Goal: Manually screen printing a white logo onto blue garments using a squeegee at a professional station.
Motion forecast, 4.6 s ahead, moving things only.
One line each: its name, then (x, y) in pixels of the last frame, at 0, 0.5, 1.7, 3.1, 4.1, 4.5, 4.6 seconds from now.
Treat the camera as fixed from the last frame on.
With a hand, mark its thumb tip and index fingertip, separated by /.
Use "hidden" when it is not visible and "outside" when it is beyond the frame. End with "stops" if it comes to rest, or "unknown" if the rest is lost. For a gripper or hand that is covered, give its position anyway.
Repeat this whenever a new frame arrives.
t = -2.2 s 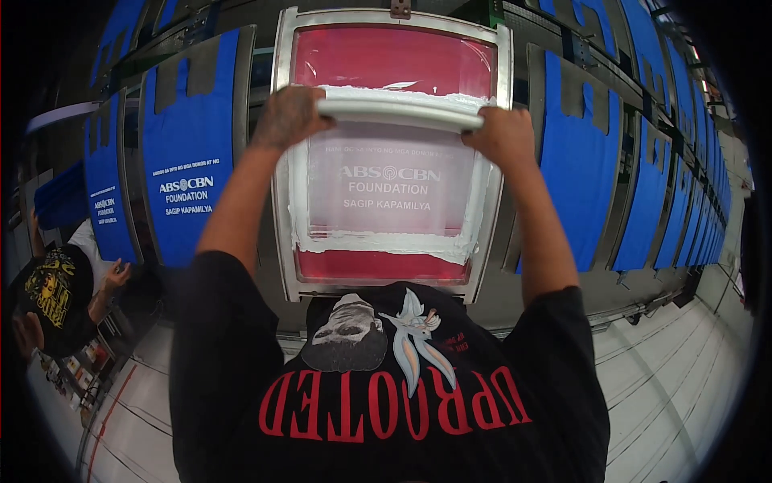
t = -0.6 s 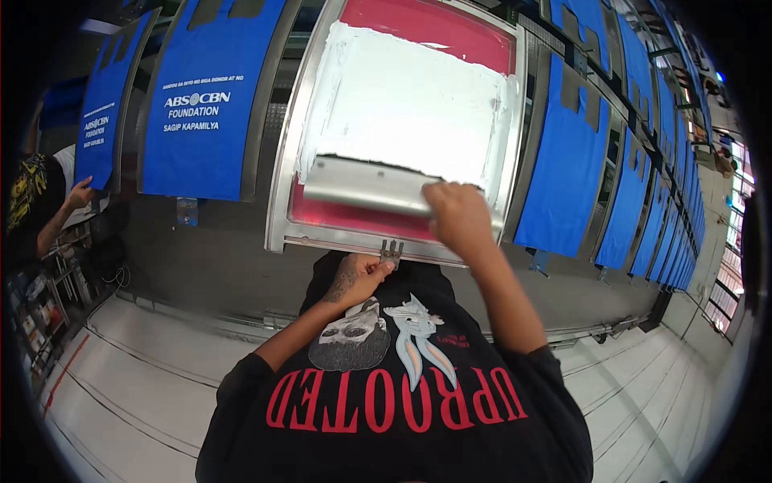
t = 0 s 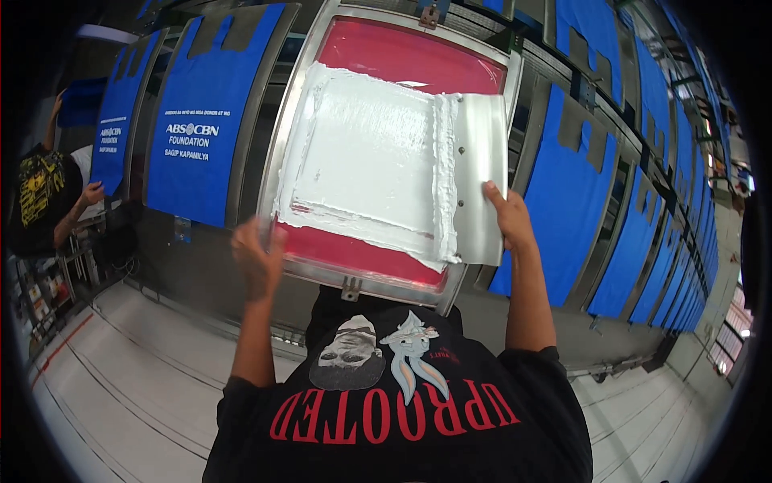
aluminum squeegee: (474, 179) (537, 211) (588, 229) (521, 278) (526, 284) (547, 200) (535, 248)
metal-framed red printing screen: (386, 151) (439, 175) (531, 207) stops
left hand: (279, 232)/(265, 230) (326, 249)/(315, 244) (446, 270)/(427, 259) (484, 277)/(488, 255) (479, 269)/(482, 260) (498, 189)/(494, 177) (485, 231)/(484, 221)
right hand: (485, 181)/(478, 189) (555, 228)/(538, 224) (596, 241)/(584, 237) (551, 293)/(554, 278) (560, 296)/(565, 291) (578, 235)/(586, 227) (571, 269)/(578, 262)

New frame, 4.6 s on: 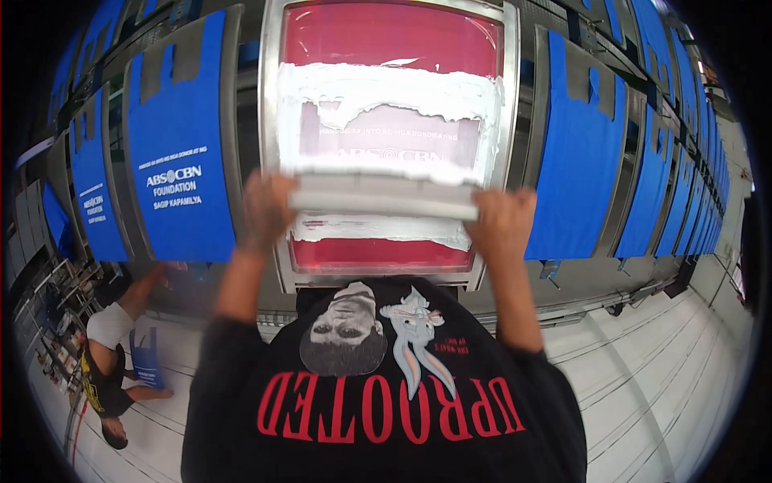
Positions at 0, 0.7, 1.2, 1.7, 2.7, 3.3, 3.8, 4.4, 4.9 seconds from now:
aluminum squeegee: (384, 193) (392, 217) (404, 88) (397, 79) (379, 135) (415, 150) (476, 158) (539, 178) (514, 167)
metal-framed red printing screen: (388, 133) (388, 133) (388, 133) (388, 133) (387, 139) (382, 135) (367, 133) (439, 154) (431, 153)
left hand: (303, 194)/(295, 182) (311, 222)/(303, 209) (330, 99)/(310, 75) (333, 121)/(308, 95) (395, 297)/(390, 306) (387, 284)/(377, 290) (271, 231)/(269, 238) (351, 218)/(340, 214) (344, 228)/(340, 229)
right hand: (470, 208)/(476, 196) (477, 230)/(479, 216) (484, 117)/(496, 102) (486, 102)/(491, 78) (431, 158)/(429, 131) (455, 211)/(463, 188) (496, 163)/(484, 164) (553, 184)/(539, 178) (526, 174)/(516, 174)

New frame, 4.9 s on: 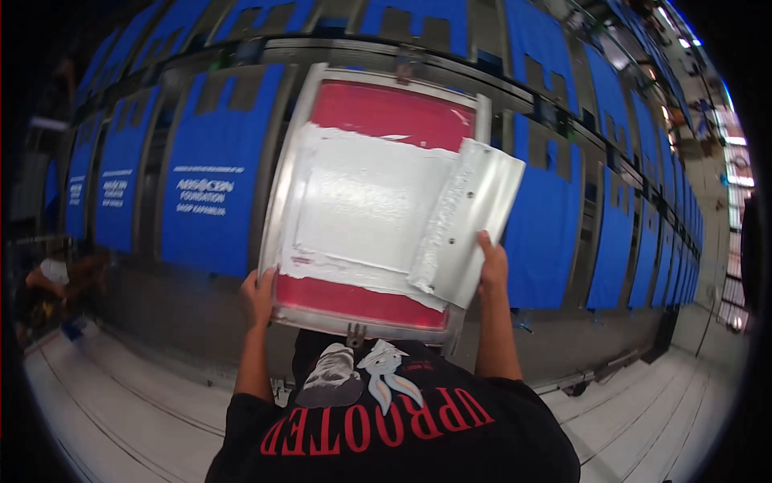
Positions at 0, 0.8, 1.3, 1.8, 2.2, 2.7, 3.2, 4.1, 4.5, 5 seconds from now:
aluminum squeegee: (470, 223) (467, 214) (390, 185) (368, 278) (378, 286) (400, 166) (395, 195) (386, 237) (401, 176) (405, 133)
left hand: (271, 269)/(269, 271) (307, 301)/(296, 292) (370, 333)/(367, 337) (337, 301)/(317, 281) (316, 276)/(318, 274) (343, 165)/(335, 154) (328, 190)/(327, 181) (315, 228)/(315, 220) (340, 175)/(336, 157) (353, 122)/(340, 96)
right hand: (483, 230)/(474, 234) (473, 224)/(472, 224) (418, 198)/(409, 186) (409, 292)/(395, 273) (443, 298)/(446, 285) (458, 201)/(469, 188) (455, 217)/(460, 208) (454, 254)/(459, 243) (459, 200)/(469, 191) (467, 160)/(481, 145)

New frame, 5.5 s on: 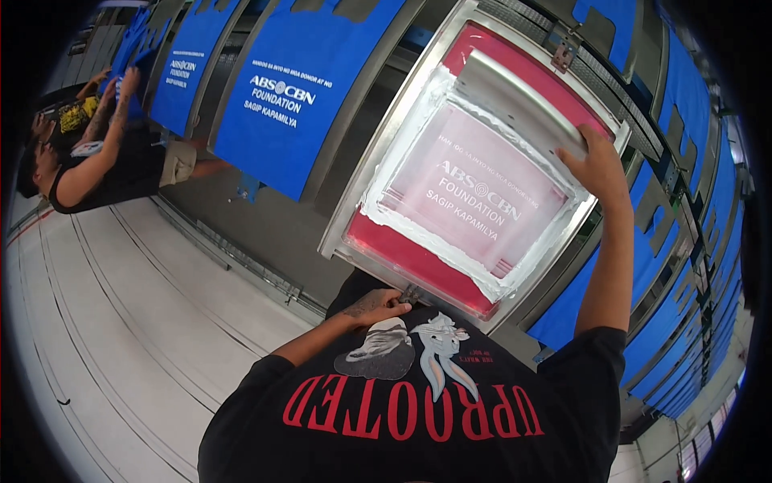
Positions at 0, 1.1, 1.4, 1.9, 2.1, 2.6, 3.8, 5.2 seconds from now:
aluminum squeegee: (521, 115) (463, 220) (545, 231) (582, 266) (611, 316) (620, 311) (618, 289) (620, 293)
metal-framed red printing screen: (480, 171) (478, 175) (478, 179) (515, 215) (560, 263) (586, 277) (585, 264) (581, 269)
left hand: (410, 305)/(399, 308) (409, 293)/(397, 291) (358, 231)/(341, 230) (386, 247)/(373, 248) (458, 277)/(443, 268) (484, 292)/(469, 285) (473, 313)/(461, 307) (497, 352)/(493, 345)
right hand: (564, 154)/(576, 128) (479, 266)/(492, 253) (548, 245)/(545, 243) (588, 287)/(579, 281) (612, 330)/(605, 320) (623, 326)/(614, 318) (618, 306)/(611, 294) (619, 314)/(616, 301)

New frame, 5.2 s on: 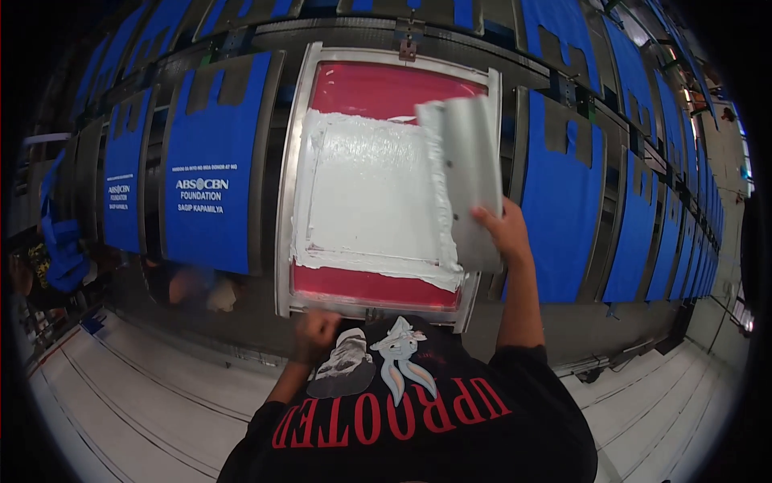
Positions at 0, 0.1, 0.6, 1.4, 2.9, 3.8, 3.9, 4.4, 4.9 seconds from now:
aluminum squeegee: (464, 184) (420, 162) (372, 199) (373, 284) (392, 176) (388, 130) (387, 112) (389, 105) (368, 267)
left hand: (325, 309)/(315, 300) (360, 338)/(355, 328) (368, 331)/(366, 322) (312, 276)/(310, 266) (329, 173)/(324, 160) (365, 323)/(360, 337) (374, 326)/(369, 339) (384, 337)/(380, 351) (381, 325)/(375, 335)
right hand: (476, 207)/(478, 201) (440, 189)/(446, 176) (420, 224)/(410, 203) (438, 301)/(440, 287) (455, 194)/(467, 184) (449, 147)/(448, 128) (438, 127)/(439, 107) (425, 134)/(434, 115) (412, 288)/(406, 271)

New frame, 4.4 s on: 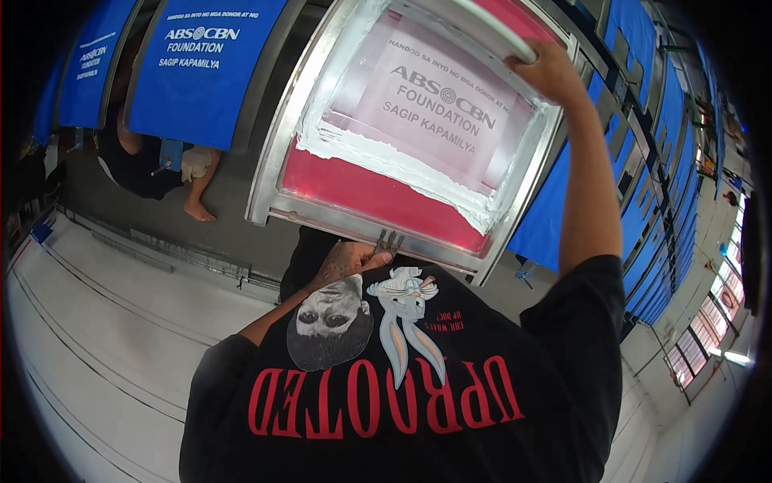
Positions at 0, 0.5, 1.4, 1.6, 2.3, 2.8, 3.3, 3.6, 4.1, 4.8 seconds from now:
aluminum squeegee: (482, 21) (401, 173) (543, 162) (595, 222) (597, 240) (596, 239) (611, 238) (595, 179) (544, 262) (529, 279)
metal-framed red printing screen: (422, 97) (435, 86) (439, 114) (513, 159) (542, 181) (543, 186) stops
left hand: (388, 256)/(375, 271) (385, 242)/(370, 251) (294, 165)/(286, 178) (412, 198)/(396, 192) (450, 213)/(442, 213) (449, 216)/(435, 234) (483, 272)/(478, 260) (493, 309)/(486, 300) (488, 307)/(477, 300) (498, 257)/(499, 259)
right hand: (510, 65)/(520, 53) (444, 211)/(447, 191) (557, 187)/(544, 183) (600, 247)/(588, 236) (599, 259)/(589, 249) (598, 257)/(587, 248) (610, 258)/(604, 247) (603, 219)/(608, 207) (566, 283)/(568, 267) (550, 297)/(559, 291)

